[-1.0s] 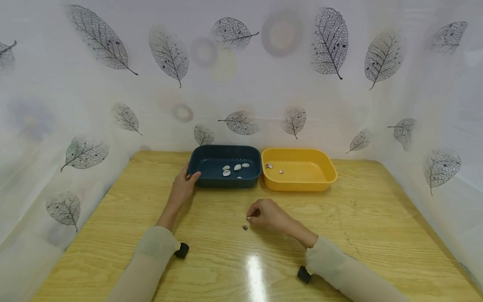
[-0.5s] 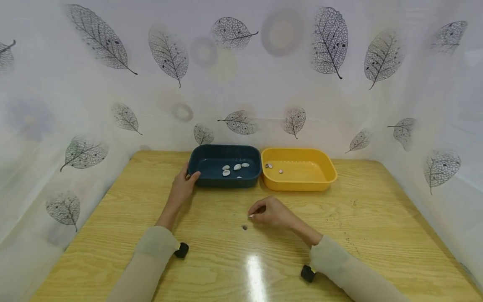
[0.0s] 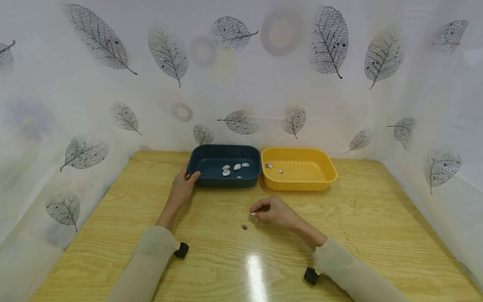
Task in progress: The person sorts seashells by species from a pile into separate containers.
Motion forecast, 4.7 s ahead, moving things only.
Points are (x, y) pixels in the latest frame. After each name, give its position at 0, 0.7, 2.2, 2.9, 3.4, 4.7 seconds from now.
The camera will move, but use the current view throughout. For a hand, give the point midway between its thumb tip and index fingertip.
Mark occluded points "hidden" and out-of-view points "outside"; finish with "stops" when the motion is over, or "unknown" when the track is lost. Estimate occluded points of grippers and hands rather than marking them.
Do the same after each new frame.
small white seashell: (253, 214) (268, 192) (293, 165) stops
right hand: (252, 216) (267, 192) (300, 153) (283, 176) (268, 196) (245, 227)

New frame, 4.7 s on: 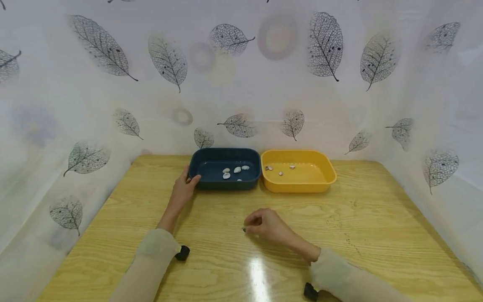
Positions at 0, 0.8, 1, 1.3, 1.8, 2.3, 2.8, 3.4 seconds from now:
small dark seashell: (244, 230) (244, 231) (245, 231) (246, 230) (259, 212) (274, 190) (289, 170) (297, 161)
right hand: (245, 229) (244, 233) (244, 234) (246, 233) (259, 214) (273, 191) (288, 171) (296, 162)

